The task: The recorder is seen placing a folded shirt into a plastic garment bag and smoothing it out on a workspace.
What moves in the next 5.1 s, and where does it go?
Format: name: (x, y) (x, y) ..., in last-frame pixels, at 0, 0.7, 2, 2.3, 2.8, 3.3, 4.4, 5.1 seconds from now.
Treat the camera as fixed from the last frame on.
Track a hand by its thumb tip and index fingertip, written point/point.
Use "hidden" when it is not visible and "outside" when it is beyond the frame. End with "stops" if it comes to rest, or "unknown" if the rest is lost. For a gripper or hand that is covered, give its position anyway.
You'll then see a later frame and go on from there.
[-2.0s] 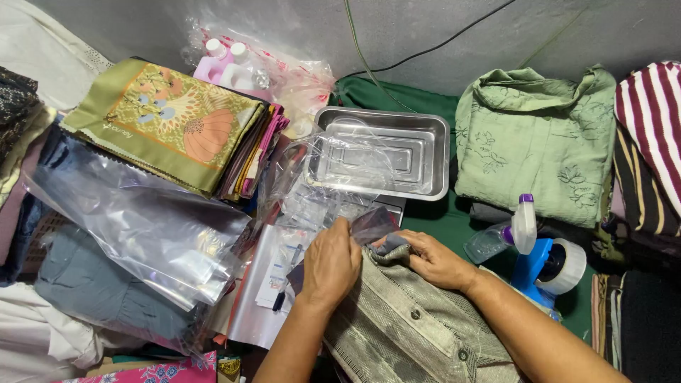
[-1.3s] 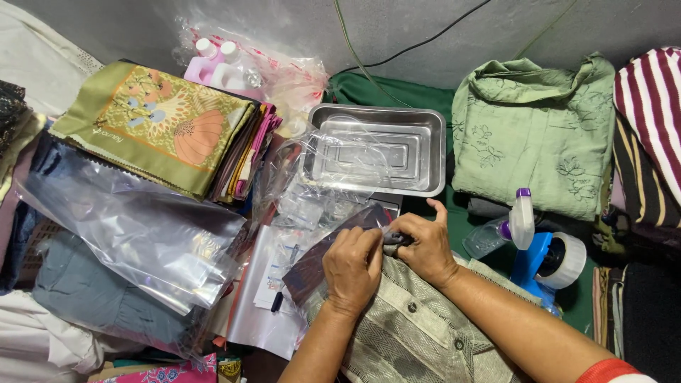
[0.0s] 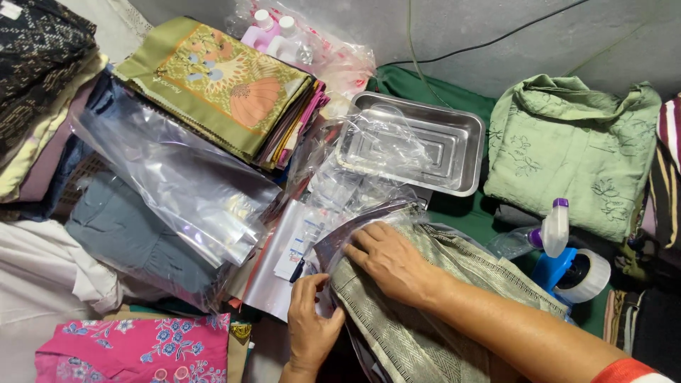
clear plastic garment bag: (372, 191) (370, 191) (373, 189) (375, 193) (384, 201) (383, 197) (387, 206) (386, 208)
left hand: (336, 304)/(325, 276) (327, 289)/(324, 279) (343, 291)/(339, 291) (346, 267)/(339, 252) (395, 285)/(390, 281) (404, 291)/(391, 251) (398, 280)/(397, 269) (389, 264)/(392, 247)
right hand: (365, 263)/(348, 242) (358, 289)/(344, 268) (346, 257)/(348, 252) (391, 241)/(389, 230) (374, 274)/(374, 229) (438, 247)/(438, 232) (451, 249)/(464, 249) (442, 224)/(447, 214)

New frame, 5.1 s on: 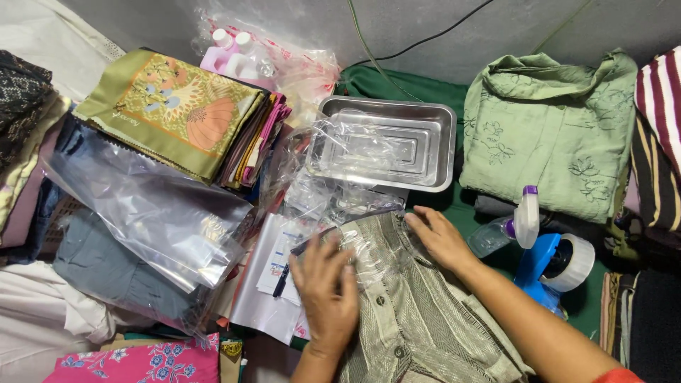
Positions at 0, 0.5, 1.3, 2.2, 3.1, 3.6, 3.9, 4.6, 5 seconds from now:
folded olive striped button shirt: (399, 311) (391, 311) (378, 307) (371, 297) (370, 289) (367, 289) (367, 296) (368, 288) (366, 283)
left hand: (351, 268)/(353, 251) (297, 278)/(304, 284) (325, 277)/(290, 260) (322, 283)/(310, 263) (300, 232)/(289, 230) (302, 252)/(281, 238) (350, 295)/(339, 269) (358, 269)/(354, 263) (368, 264)/(364, 260)
right hand: (410, 218)/(419, 206) (408, 251)/(412, 237) (410, 258)/(418, 233) (402, 253)/(400, 232) (389, 213)/(398, 200) (400, 234)/(413, 200) (387, 258)/(397, 239) (349, 284)/(360, 217) (373, 248)/(386, 206)

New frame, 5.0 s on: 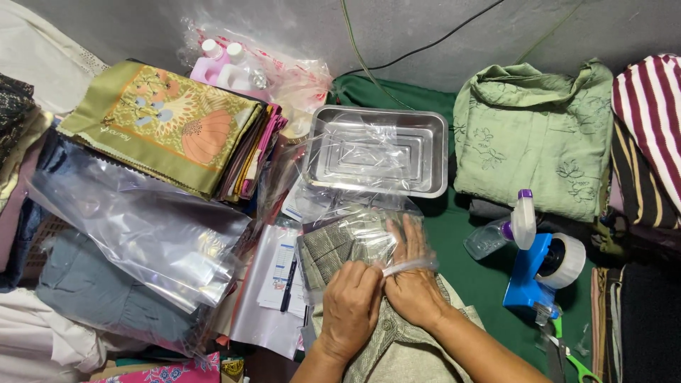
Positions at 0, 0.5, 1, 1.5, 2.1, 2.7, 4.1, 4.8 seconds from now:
clear plastic garment bag: (360, 218) (358, 218) (359, 229) (363, 229) (359, 237) (360, 234) (362, 244) (362, 243)
left hand: (381, 280)/(377, 276) (374, 308)/(365, 284) (307, 293)/(283, 264) (319, 255)/(314, 257) (326, 303)/(307, 290) (314, 260)/(312, 256) (307, 259)/(312, 251) (309, 265)/(309, 254)
right hand: (381, 262)/(392, 220) (372, 319)/(385, 230) (386, 315)/(395, 243) (426, 221)/(427, 215) (414, 257)/(426, 251) (404, 226)/(401, 231) (407, 209)/(407, 212) (400, 215)/(401, 218)

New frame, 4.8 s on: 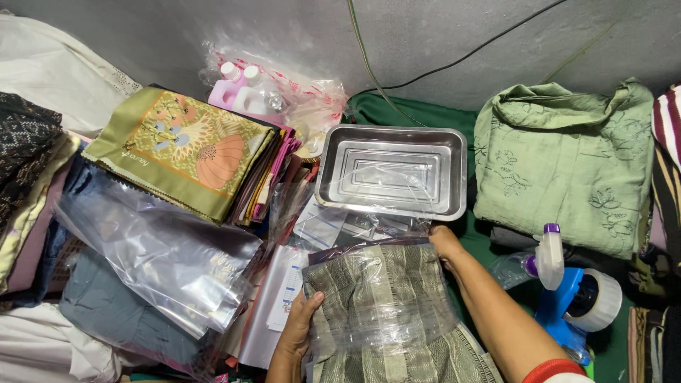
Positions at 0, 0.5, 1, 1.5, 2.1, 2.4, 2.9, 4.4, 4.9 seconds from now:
kitchen scale with steel tray: (392, 172) (393, 167) (404, 150) (403, 149) (398, 144) stops
left hand: (321, 294)/(323, 280) (320, 291)/(323, 279) (320, 290)/(320, 279) (321, 290)/(322, 280) (306, 282)/(322, 278) (319, 286)/(330, 285) (317, 292)/(334, 290) (318, 257)/(321, 261) (332, 293)/(325, 290)
right hand: (419, 239)/(420, 241) (402, 227)/(412, 234) (415, 202)/(425, 201) (445, 174)/(428, 184) (460, 225)/(436, 239) (430, 261)/(409, 271) (423, 266)/(422, 274) (422, 229)/(414, 234) (429, 272)/(428, 275)

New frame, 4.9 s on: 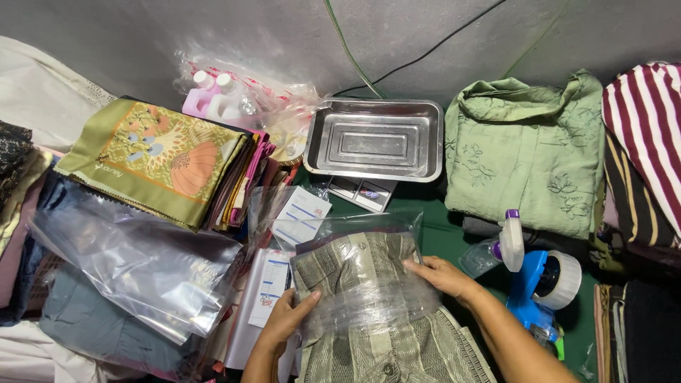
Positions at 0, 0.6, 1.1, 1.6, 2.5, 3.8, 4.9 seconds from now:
folded olive striped button shirt: (375, 314) (376, 315) (374, 318) (381, 318) (390, 341) (382, 318) (376, 317)
clear plastic garment bag: (362, 274) (365, 279) (366, 288) (372, 283) (402, 379) (371, 292) (371, 283)
left hand: (314, 291)/(309, 289) (297, 269)/(306, 272) (306, 297)/(313, 290) (317, 293)/(312, 278) (344, 358)/(341, 322) (304, 271)/(299, 271) (316, 299)/(303, 296)
right hand: (408, 264)/(409, 267) (398, 251)/(420, 239) (410, 289)/(411, 253) (426, 276)/(432, 248) (437, 334)/(428, 297) (420, 238)/(416, 234) (445, 279)/(430, 276)

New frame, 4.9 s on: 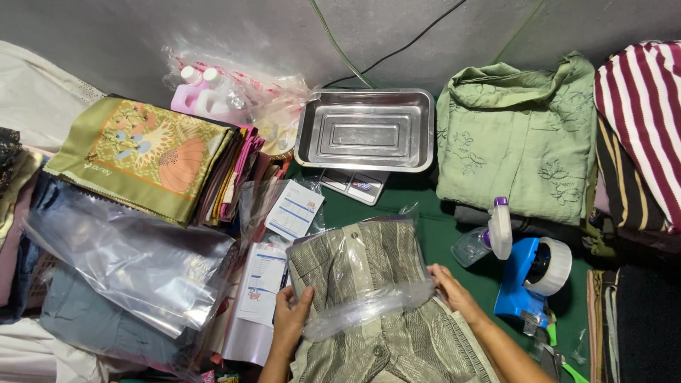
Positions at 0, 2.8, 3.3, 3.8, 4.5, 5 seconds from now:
folded olive striped button shirt: (372, 309) hidden hidden (413, 321) (413, 346) (412, 355)
clear plastic garment bag: (360, 274) (400, 294) (400, 294) (400, 294) (398, 316) (398, 350)

